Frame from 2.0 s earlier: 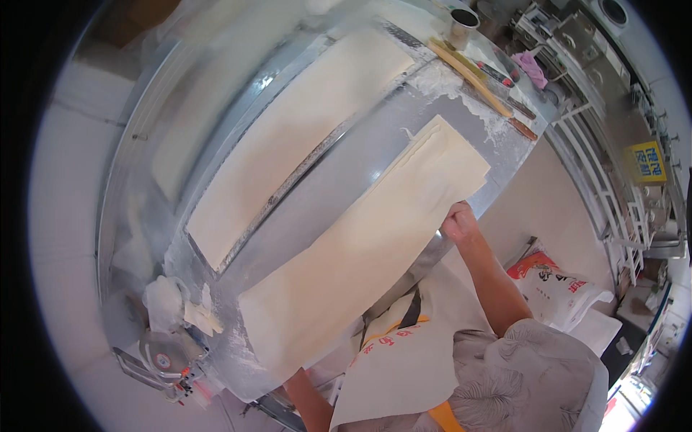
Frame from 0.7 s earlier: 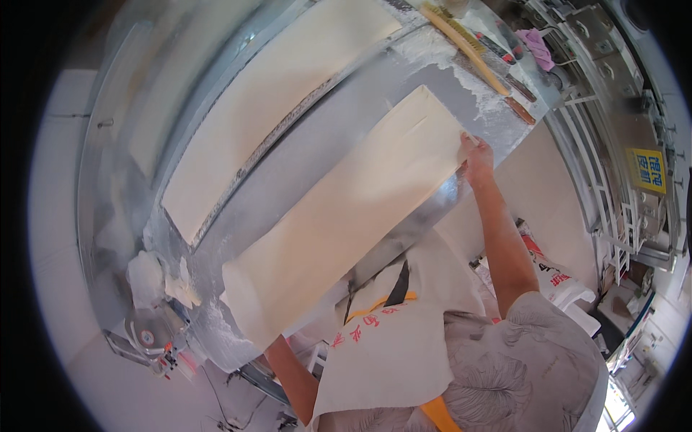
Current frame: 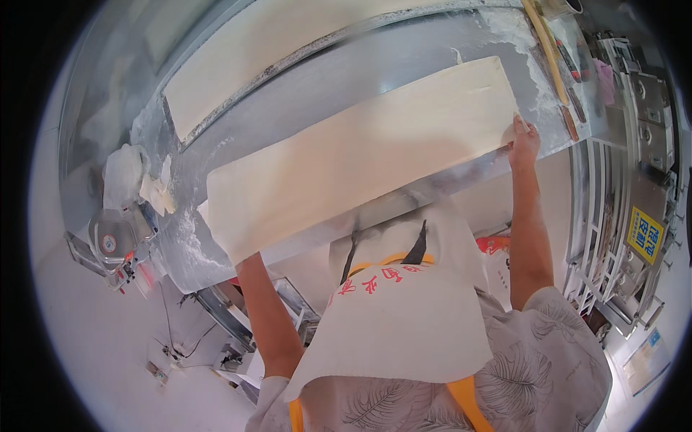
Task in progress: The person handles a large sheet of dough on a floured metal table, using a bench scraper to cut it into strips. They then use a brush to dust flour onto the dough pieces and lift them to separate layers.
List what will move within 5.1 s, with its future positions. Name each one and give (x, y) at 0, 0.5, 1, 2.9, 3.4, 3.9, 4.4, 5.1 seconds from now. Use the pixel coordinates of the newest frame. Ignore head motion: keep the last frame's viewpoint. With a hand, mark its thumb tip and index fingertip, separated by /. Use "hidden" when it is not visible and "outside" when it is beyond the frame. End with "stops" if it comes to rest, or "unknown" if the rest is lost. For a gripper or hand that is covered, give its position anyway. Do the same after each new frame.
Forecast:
long pale dough sheet: (365, 153) (371, 149) (376, 148) (344, 163) (369, 145) stops
wooden brush with yellow bristles: (546, 49) (546, 49) (546, 49) (546, 49) (546, 49) (546, 49) (552, 45) (412, 150)
left hand: (237, 200)/(226, 193) (248, 195)/(238, 188) (251, 199)/(240, 191) (241, 239)/(239, 239) (253, 215)/(227, 210) (260, 206)/(237, 203) (267, 199)/(243, 195) (278, 186)/(257, 173)
right hand: (517, 116)/(518, 120) (517, 115)/(519, 119) (523, 116)/(527, 118) (215, 197)/(208, 193) (240, 185)/(232, 183) (532, 110)/(535, 98) (554, 70)/(561, 68) (432, 175)/(431, 172)

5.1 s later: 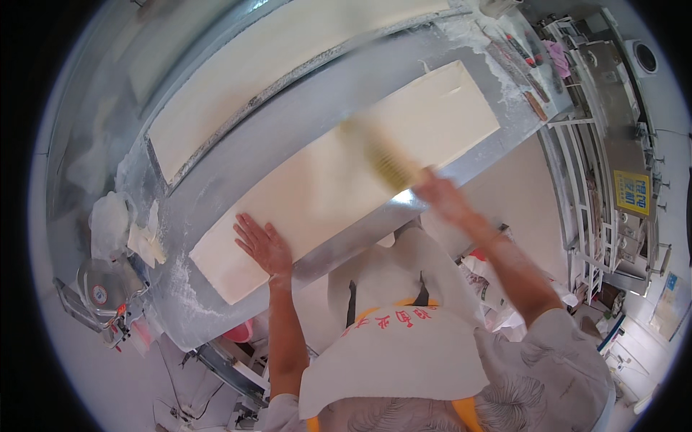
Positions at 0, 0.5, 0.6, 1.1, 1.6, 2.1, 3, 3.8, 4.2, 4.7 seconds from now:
wooden brush with yellow bristles: (395, 164) (469, 117) (501, 94) (489, 106) (259, 255) (234, 281) (257, 259) (311, 99) (290, 119) (292, 115)
right hand: (419, 183)/(417, 182) (491, 142)/(489, 133) (510, 127)/(511, 121) (506, 137)/(512, 126) (267, 295)/(263, 272) (249, 323)/(245, 298) (283, 284)/(283, 264) (352, 114)/(345, 95) (327, 112)/(311, 99) (323, 144)/(308, 139)

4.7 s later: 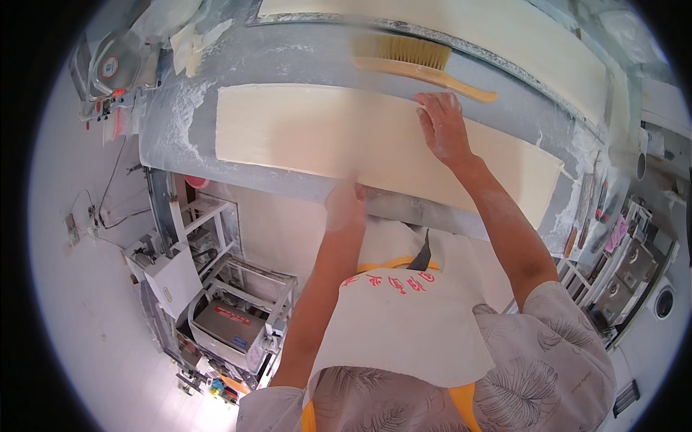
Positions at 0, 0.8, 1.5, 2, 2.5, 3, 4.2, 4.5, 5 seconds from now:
wooden brush with yellow bristles: (422, 67) (422, 67) (422, 67) (422, 67) (422, 67) (422, 67) (422, 67) (421, 67) outside
left hand: (352, 171)/(352, 175) (352, 168)/(351, 168) (352, 170)/(352, 171) (354, 174)/(348, 181) (334, 172)/(331, 181) (292, 148)/(273, 126) (290, 133)/(271, 113) (332, 156)/(320, 141) (304, 179)/(299, 169)
right hand: (423, 114)/(418, 99) (415, 109)/(409, 98) (412, 110)/(403, 97) (417, 115)/(407, 101) (418, 116)/(406, 100) (377, 165)/(367, 137) (504, 159)/(521, 144) (450, 98)/(450, 86) (274, 10)/(279, 22)

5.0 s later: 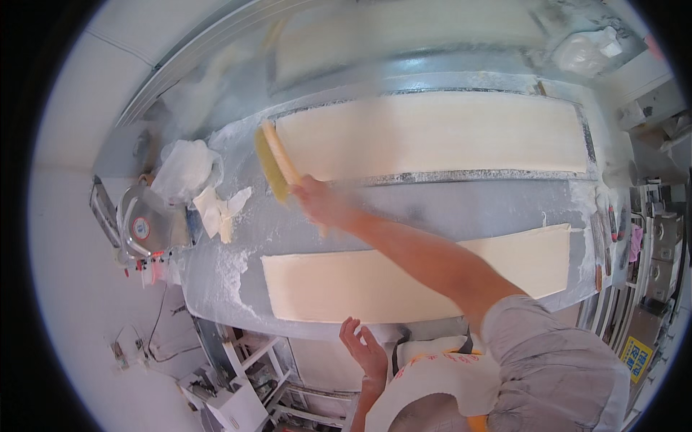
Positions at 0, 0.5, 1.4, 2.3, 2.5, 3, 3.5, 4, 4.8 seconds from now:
wooden brush with yellow bristles: (283, 171) (483, 142) (542, 143) (575, 145) (474, 148) (276, 176) (415, 155) (602, 239) (607, 231)
left hand: (364, 329)/(357, 321) (345, 316)/(340, 309) (396, 302)/(393, 292) (411, 296)/(409, 288) (397, 313)/(395, 306) (336, 335)/(332, 327) (352, 305)/(350, 297) (532, 195)/(534, 184) (569, 173)/(576, 162)
right hand: (292, 187)/(299, 196) (479, 166)/(474, 175) (549, 166)/(541, 162) (571, 177)/(580, 164) (461, 186)/(474, 160) (287, 229)/(282, 195) (442, 213)/(439, 195) (589, 270)/(599, 262) (585, 183)/(590, 162)

